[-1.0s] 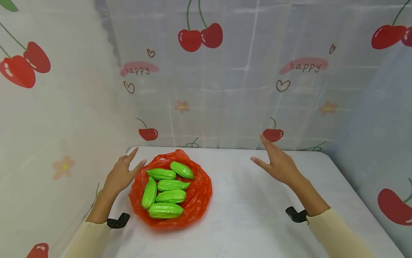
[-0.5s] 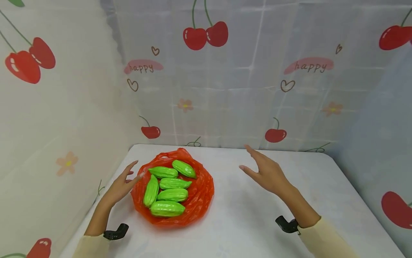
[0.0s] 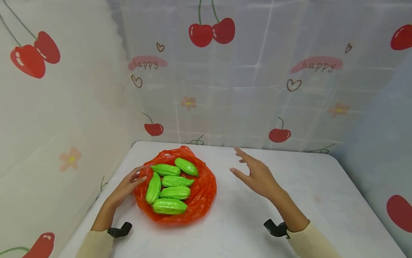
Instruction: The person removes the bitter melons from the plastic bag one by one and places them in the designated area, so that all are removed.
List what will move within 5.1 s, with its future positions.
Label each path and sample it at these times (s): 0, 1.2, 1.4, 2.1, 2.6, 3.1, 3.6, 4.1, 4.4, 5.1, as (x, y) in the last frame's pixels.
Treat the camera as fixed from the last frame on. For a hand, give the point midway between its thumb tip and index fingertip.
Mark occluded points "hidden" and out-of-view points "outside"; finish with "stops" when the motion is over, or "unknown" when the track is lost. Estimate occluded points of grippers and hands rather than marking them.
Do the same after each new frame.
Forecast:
right hand: (234, 160) (191, 189) (187, 195) (182, 205) (181, 210) (183, 209) (182, 209) (182, 208) (183, 207) (186, 201)

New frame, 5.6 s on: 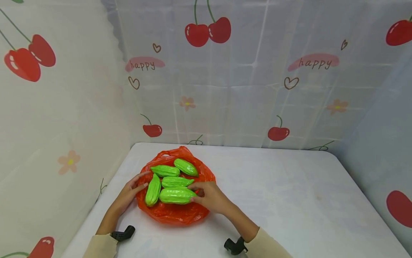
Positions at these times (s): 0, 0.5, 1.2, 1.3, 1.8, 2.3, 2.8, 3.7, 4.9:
green bitter melon: (177, 196) (180, 191) (186, 185) (188, 184) (193, 178) (200, 172) (207, 167) (216, 161) (227, 162)
right hand: (190, 195) (193, 190) (199, 184) (200, 183) (205, 178) (212, 172) (218, 168) (228, 164) (239, 166)

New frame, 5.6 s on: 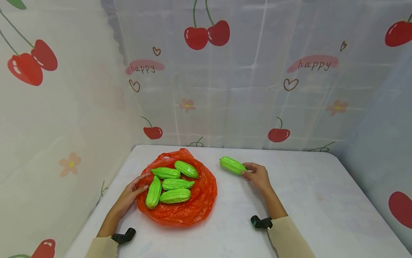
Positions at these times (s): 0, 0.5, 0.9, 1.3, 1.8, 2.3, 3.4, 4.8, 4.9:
right hand: (244, 168) (245, 169) (245, 168) (247, 167) (245, 163) (236, 162) (212, 173) (185, 188) (183, 189)

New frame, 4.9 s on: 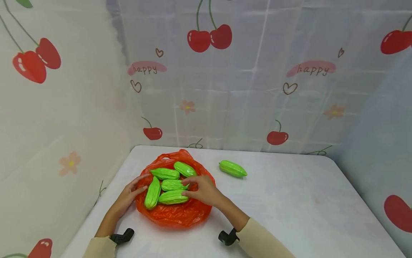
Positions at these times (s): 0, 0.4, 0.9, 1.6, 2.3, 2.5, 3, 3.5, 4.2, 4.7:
green bitter melon: (174, 197) (174, 197) (173, 198) (173, 200) (176, 194) (178, 190) (188, 184) (194, 180) (206, 169) (215, 162)
right hand: (183, 190) (182, 193) (182, 195) (181, 199) (185, 193) (187, 189) (195, 178) (201, 173) (216, 162) (226, 156)

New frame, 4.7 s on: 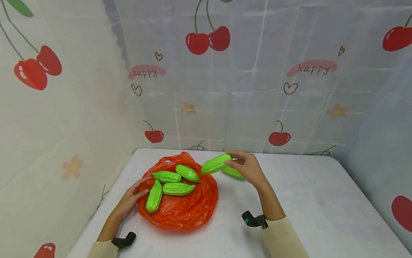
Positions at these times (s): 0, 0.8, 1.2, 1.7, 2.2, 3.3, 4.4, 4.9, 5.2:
green bitter melon: (216, 164) (227, 160) (234, 154) (241, 154) (247, 154) (253, 163) (253, 168) stops
right hand: (227, 158) (240, 154) (248, 152) (254, 151) (260, 153) (264, 164) (267, 167) (269, 163) (268, 162)

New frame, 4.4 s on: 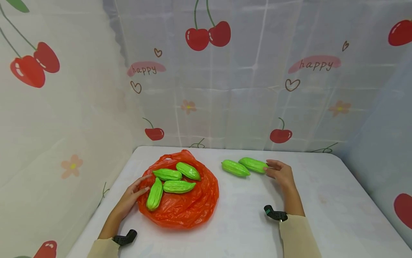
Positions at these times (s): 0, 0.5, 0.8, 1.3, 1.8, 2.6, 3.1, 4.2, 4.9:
right hand: (267, 164) (269, 161) (269, 159) (264, 158) (248, 153) (216, 163) (195, 173) (183, 182) (182, 185)

